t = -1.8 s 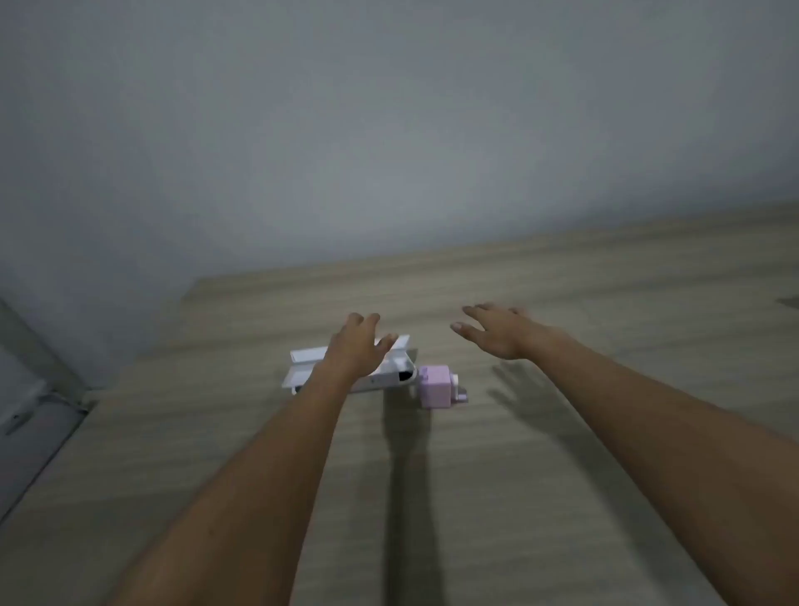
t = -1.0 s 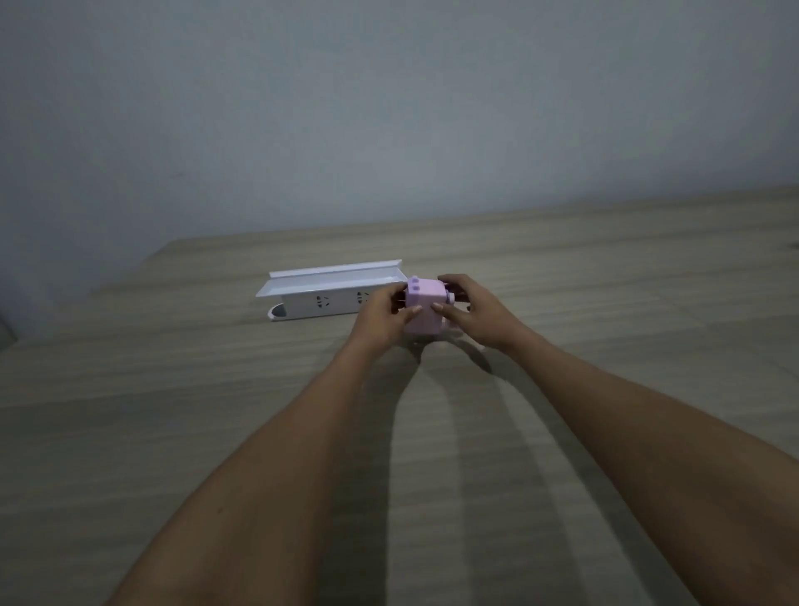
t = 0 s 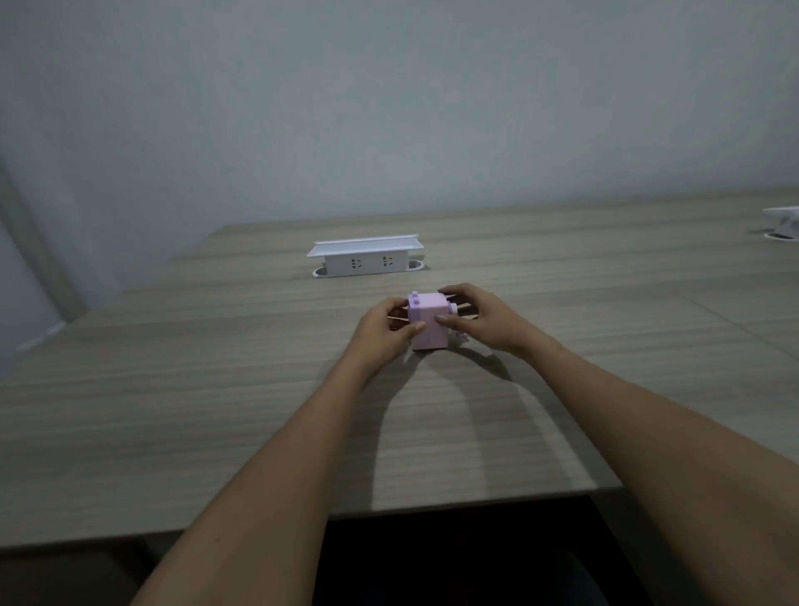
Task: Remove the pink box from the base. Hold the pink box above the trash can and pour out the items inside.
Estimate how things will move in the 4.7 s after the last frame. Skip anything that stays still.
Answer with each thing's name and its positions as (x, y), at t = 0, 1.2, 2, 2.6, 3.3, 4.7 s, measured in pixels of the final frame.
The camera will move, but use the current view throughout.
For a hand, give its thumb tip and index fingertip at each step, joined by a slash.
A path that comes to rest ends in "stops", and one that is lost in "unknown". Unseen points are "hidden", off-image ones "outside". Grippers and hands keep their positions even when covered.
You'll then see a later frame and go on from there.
small pink drawer box: hidden (364, 313) (605, 272) outside outside outside
left hand: (421, 327)/(412, 306) (352, 325)/(339, 286) (597, 284)/(554, 233) outside outside outside
right hand: (440, 321)/(442, 294) (436, 313)/(438, 279) (630, 279)/(619, 260) outside outside outside

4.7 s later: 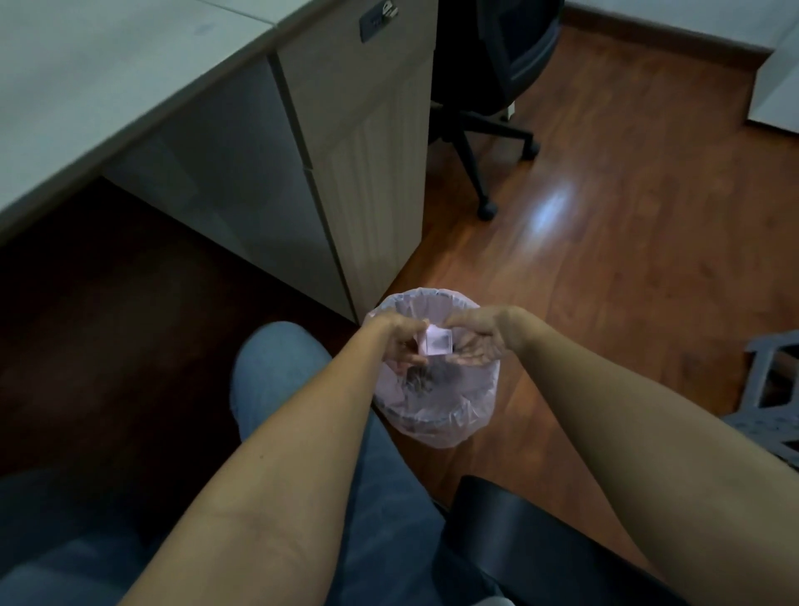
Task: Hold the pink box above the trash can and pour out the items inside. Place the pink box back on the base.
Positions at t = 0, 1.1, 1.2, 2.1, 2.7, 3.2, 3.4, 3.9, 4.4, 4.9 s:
small pink drawer box: (437, 340) (425, 301) (423, 294) outside outside hidden hidden outside outside outside
left hand: (432, 322)/(423, 335) (417, 303)/(410, 311) (415, 297)/(406, 292) (319, 48)/outside outside unknown
right hand: (435, 325)/(445, 338) (432, 300)/(432, 307) (433, 296)/(431, 295) (362, 38)/outside outside unknown

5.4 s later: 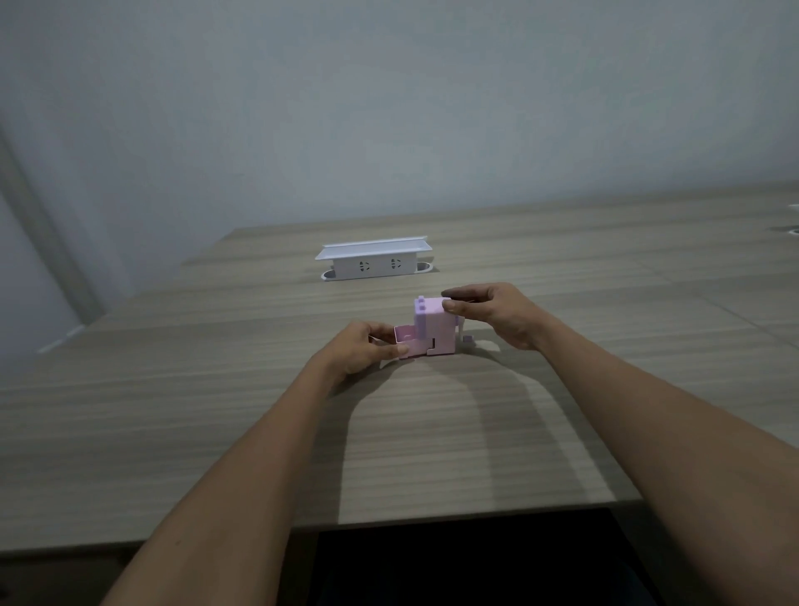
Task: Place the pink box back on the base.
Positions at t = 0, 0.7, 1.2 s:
left hand: (406, 349)/(407, 338) (426, 346)/(421, 331) (430, 330)/(426, 307)

